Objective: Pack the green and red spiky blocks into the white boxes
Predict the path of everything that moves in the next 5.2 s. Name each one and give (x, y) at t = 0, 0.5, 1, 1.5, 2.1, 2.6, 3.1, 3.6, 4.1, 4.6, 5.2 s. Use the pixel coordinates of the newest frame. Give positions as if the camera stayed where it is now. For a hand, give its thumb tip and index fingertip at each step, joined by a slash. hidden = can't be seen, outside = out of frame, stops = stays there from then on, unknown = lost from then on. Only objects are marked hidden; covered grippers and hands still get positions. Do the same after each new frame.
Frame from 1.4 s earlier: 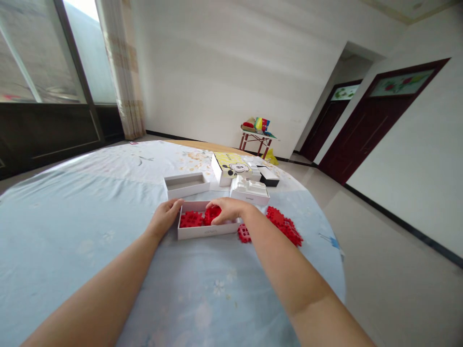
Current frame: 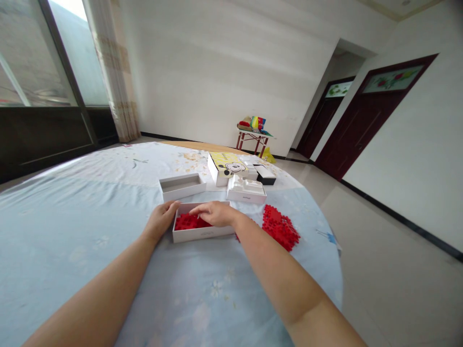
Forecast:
stack of red spiky lattice blocks: (237, 237) (237, 237) (237, 237) (245, 229) (248, 228) (242, 211) (210, 216) (207, 220) stops
left hand: (182, 203)/(185, 208) (181, 203)/(185, 208) (181, 203)/(184, 207) (181, 203)/(183, 206) (181, 204)/(183, 206) (181, 204)/(185, 208) (180, 203)/(184, 210) (180, 203)/(185, 210) (182, 203)/(185, 210) (189, 216)/(189, 206) (188, 211)/(190, 204)
right hand: (203, 217)/(188, 217) (214, 218)/(199, 218) (247, 221)/(241, 207) (248, 237)/(240, 219) (250, 240)/(243, 219) (242, 223)/(237, 201) (211, 231)/(203, 210) (206, 226)/(202, 216) (205, 224)/(204, 209) (201, 224)/(202, 214) (206, 218)/(203, 203)

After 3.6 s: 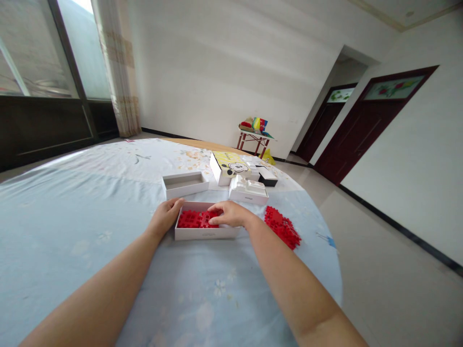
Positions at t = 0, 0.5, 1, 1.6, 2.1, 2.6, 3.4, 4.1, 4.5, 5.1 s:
flat red spiky block: hidden hidden hidden hidden (250, 224) (236, 204) (188, 219) stops
small stack of red spiky blocks: hidden hidden hidden hidden hidden hidden hidden (270, 236) (289, 227) (291, 212)
left hand: (184, 200)/(188, 207) (186, 201)/(188, 208) (194, 214)/(192, 204) (192, 209)/(193, 202) (184, 198)/(185, 202) stops
right hand: (210, 224)/(205, 214) (209, 222)/(208, 208) (205, 222)/(205, 212) (210, 216)/(207, 201) (251, 226)/(250, 215) (237, 215)/(234, 194) (249, 212)/(245, 201) (268, 248)/(262, 224) (285, 233)/(282, 214) (288, 218)/(287, 205)

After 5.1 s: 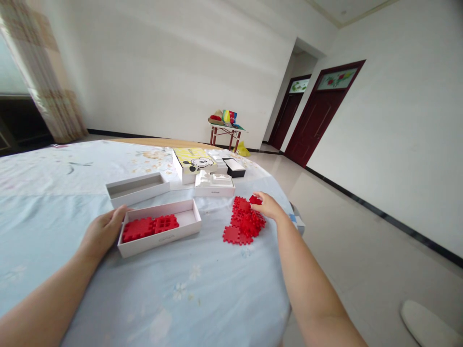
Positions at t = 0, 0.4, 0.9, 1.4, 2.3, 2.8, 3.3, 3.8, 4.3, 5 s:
small stack of red spiky blocks: (255, 200) (244, 205) (243, 203) (240, 199) (183, 216) (187, 220) stops
thick stack of red spiky blocks: hidden hidden hidden hidden hidden hidden hidden (230, 232) (252, 206) (253, 211)
right hand: (253, 206)/(252, 194) (244, 212)/(240, 197) (243, 209)/(241, 193) (238, 205)/(236, 186) (189, 226)/(170, 210) (191, 214)/(179, 217) (212, 196)/(201, 191) (229, 247)/(222, 226) (250, 211)/(246, 196) (253, 218)/(253, 208)

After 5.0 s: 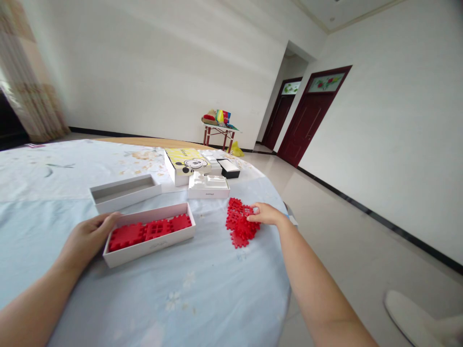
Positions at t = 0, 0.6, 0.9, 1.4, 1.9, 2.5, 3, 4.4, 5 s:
thick stack of red spiky blocks: (248, 213) (246, 220) (246, 218) (237, 201) (207, 217) (207, 221) (206, 221) (209, 219) (209, 218)
right hand: (248, 220)/(248, 209) (247, 229)/(239, 209) (247, 224)/(238, 209) (239, 207)/(229, 198) (209, 231)/(200, 208) (208, 235)/(201, 214) (206, 231)/(199, 213) (212, 218)/(211, 200) (207, 231)/(210, 217)

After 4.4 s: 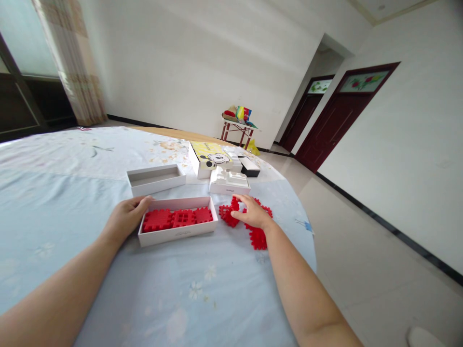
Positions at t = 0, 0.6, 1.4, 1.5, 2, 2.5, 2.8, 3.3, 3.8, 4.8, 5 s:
thick stack of red spiky blocks: (229, 214) (229, 214) (223, 203) (213, 203) (202, 212) (205, 216) (205, 217) (205, 217) hidden hidden hidden
red spiky lattice block: hidden hidden hidden hidden hidden hidden hidden (227, 211) (206, 207) (205, 215) (205, 215)
right hand: (234, 214)/(233, 196) (227, 226)/(230, 212) (222, 215)/(219, 188) (215, 215)/(207, 190) (210, 221)/(192, 204) (212, 210)/(197, 208) (214, 203)/(200, 201) (229, 220)/(222, 206) (209, 220)/(205, 196) (251, 202)/(252, 192) unknown

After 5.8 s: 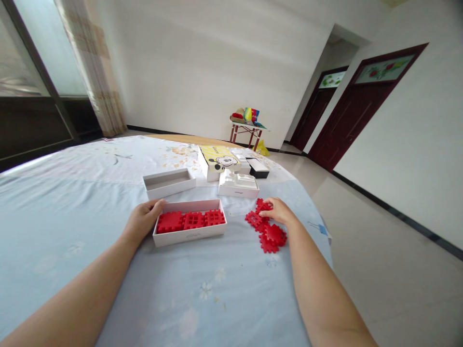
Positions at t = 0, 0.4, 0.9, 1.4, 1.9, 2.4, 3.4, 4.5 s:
red spiky frame block: (258, 197) (256, 194) (193, 216) stops
bunch of red spiky blocks: (255, 220) (255, 220) (255, 220) (255, 220) (254, 209) (261, 202) (258, 208) (243, 210)

